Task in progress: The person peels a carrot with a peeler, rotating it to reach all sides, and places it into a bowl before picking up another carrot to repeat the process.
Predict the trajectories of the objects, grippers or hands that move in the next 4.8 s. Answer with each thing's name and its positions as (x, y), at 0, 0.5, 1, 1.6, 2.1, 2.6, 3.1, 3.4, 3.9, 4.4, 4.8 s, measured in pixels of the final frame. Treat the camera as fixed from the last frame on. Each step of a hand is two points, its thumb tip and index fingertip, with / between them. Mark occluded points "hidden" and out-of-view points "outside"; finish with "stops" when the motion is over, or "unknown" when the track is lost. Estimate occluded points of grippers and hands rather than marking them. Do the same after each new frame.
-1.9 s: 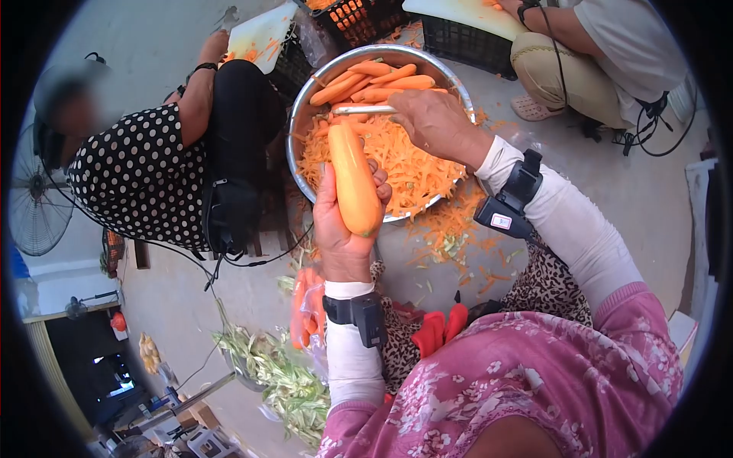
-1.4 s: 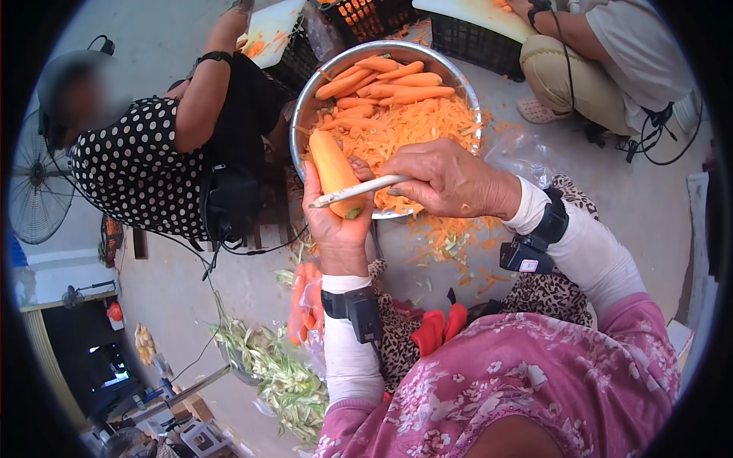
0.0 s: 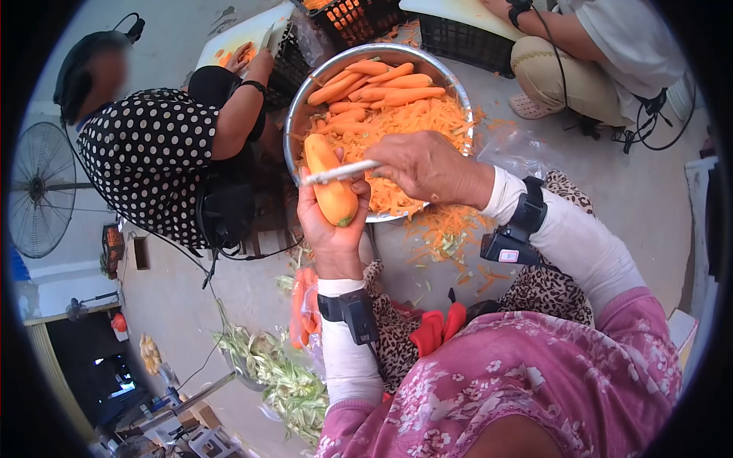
metal peeler: (341, 172) (360, 110) (345, 127) (343, 191) (368, 107) (345, 197) (374, 102) (346, 173) (368, 113) (344, 187) (372, 99)
thick carrot with green stem end: (330, 182) (335, 176) (343, 178) (331, 176) (351, 173) (333, 172) (342, 172) (332, 172) (351, 171) (329, 172) (352, 169)
left hand: (299, 170)/(337, 150) (305, 166)/(335, 149) (316, 160)/(347, 145) (297, 169)/(331, 150) (320, 156)/(358, 142) (303, 162)/(341, 146) (310, 159)/(349, 139) (299, 167)/(333, 145) (320, 158)/(363, 139) (299, 163)/(335, 144) (318, 151)/(359, 138)
right hand: (382, 174)/(375, 161) (391, 123)/(387, 111) (380, 136)/(381, 128) (384, 192)/(372, 178) (395, 118)/(402, 113) (386, 194)/(371, 181) (401, 111)/(400, 103) (383, 176)/(376, 165) (396, 121)/(396, 113) (386, 185)/(370, 172) (399, 110)/(400, 106)

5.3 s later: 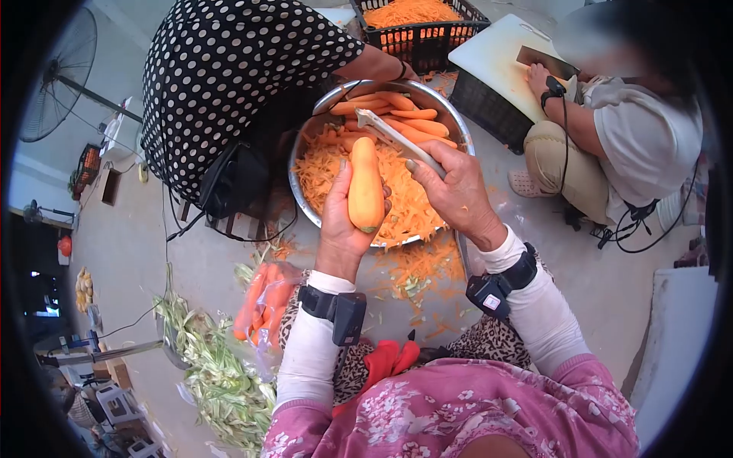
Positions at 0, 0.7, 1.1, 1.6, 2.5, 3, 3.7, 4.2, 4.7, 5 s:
metal peeler: (397, 140) (440, 124) (394, 156) (335, 198) (357, 149) (390, 132) (395, 145) (380, 170) (424, 145) (416, 151)
thick carrot with green stem end: (365, 184) (379, 153) (369, 161) (314, 182) (322, 200) (330, 194) (344, 183) (377, 188) (390, 161) (376, 171)
left hand: (340, 161)/(371, 160) (354, 135)/(375, 134) (343, 140)/(371, 136) (301, 158)/(331, 156) (306, 170)/(342, 167) (315, 165)/(347, 167) (314, 163)/(351, 156) (353, 160)/(378, 151) (341, 137)/(366, 129) (335, 144)/(351, 140)
right hand: (410, 165)/(413, 156) (455, 154)/(456, 147) (417, 177)/(418, 167) (371, 207)/(367, 192) (379, 170)/(381, 159) (406, 151)/(407, 143) (404, 176)/(411, 157) (381, 202)/(396, 174) (432, 162)/(412, 166) (421, 167)/(407, 167)

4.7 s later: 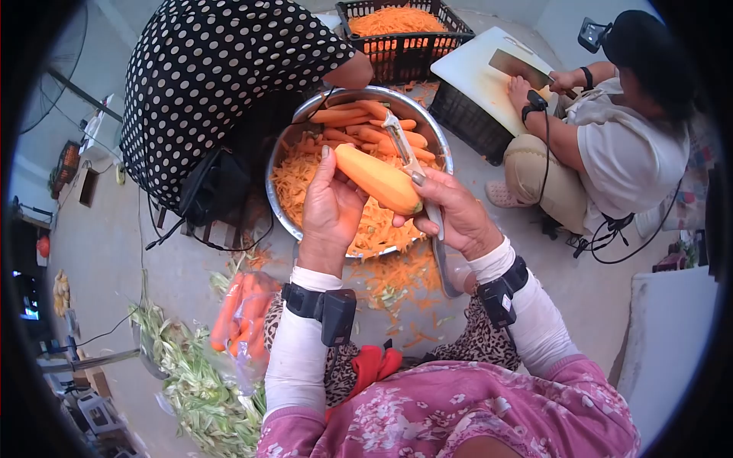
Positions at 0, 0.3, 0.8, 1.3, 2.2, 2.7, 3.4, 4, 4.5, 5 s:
metal peeler: (409, 160) (401, 166) (465, 123) (441, 151) (411, 112) (382, 110) (358, 129) (384, 97) (389, 113) (411, 111)
thick carrot with green stem end: (378, 179) (332, 202) (386, 132) (393, 144) (399, 111) (398, 108) stops
medium orange carrot: hidden hidden hidden hidden hidden hidden (396, 122) (381, 109) (388, 122) (406, 109)
left hand: (325, 149)/(350, 142) (318, 156)/(335, 153) (360, 171)/(372, 170) (428, 223)/(433, 217) (418, 226)/(418, 213) (409, 207)/(405, 196) (394, 189)/(391, 178) (401, 192)/(398, 181) stops
right hand: (417, 179)/(396, 181) (406, 184)/(390, 181) (462, 130)/(453, 127) (429, 151)/(429, 150) (411, 129)/(413, 117) (389, 123)/(393, 120) (371, 139)/(370, 134) (388, 114)/(391, 103) (403, 122)/(400, 117) (423, 125)/(423, 115)

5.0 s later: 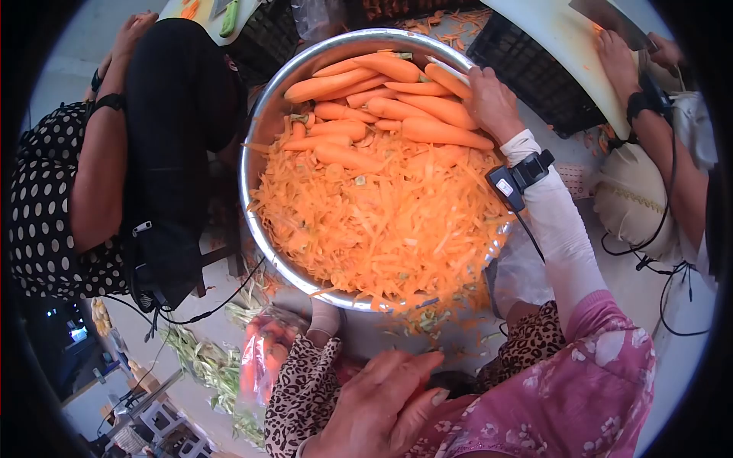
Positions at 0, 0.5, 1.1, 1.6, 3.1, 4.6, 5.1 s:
metal peeler: (451, 70) (419, 75) (354, 108) (382, 24) hidden outside outside
long tapered carrot: (399, 110) (399, 110) (362, 98) (380, 73) hidden outside outside
left hand: (443, 391)/(439, 355) (451, 391)/(446, 355) (437, 390)/(433, 352) (433, 387)/(428, 350) (421, 456)/(385, 438) (275, 447)/(337, 450) (271, 430)/(324, 433)
right hand: (473, 94)/(472, 77) (445, 94)/(448, 88) (379, 112)/(379, 105) (364, 55)/(375, 40) outside/(456, 415) outside/(406, 443) outside

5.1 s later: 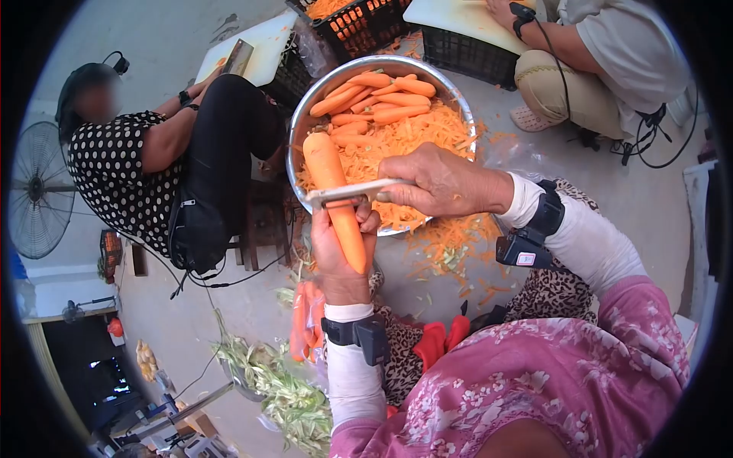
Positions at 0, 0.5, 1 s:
metal peeler: (353, 192) (344, 168) (361, 118)
long tapered carrot: (336, 200) (339, 203) (355, 196)
left hand: (311, 192)/(342, 181) (312, 192)/(345, 184) (327, 182)/(366, 182)
right hand: (387, 197)/(399, 188) (379, 173)/(393, 165) (387, 126)/(406, 122)

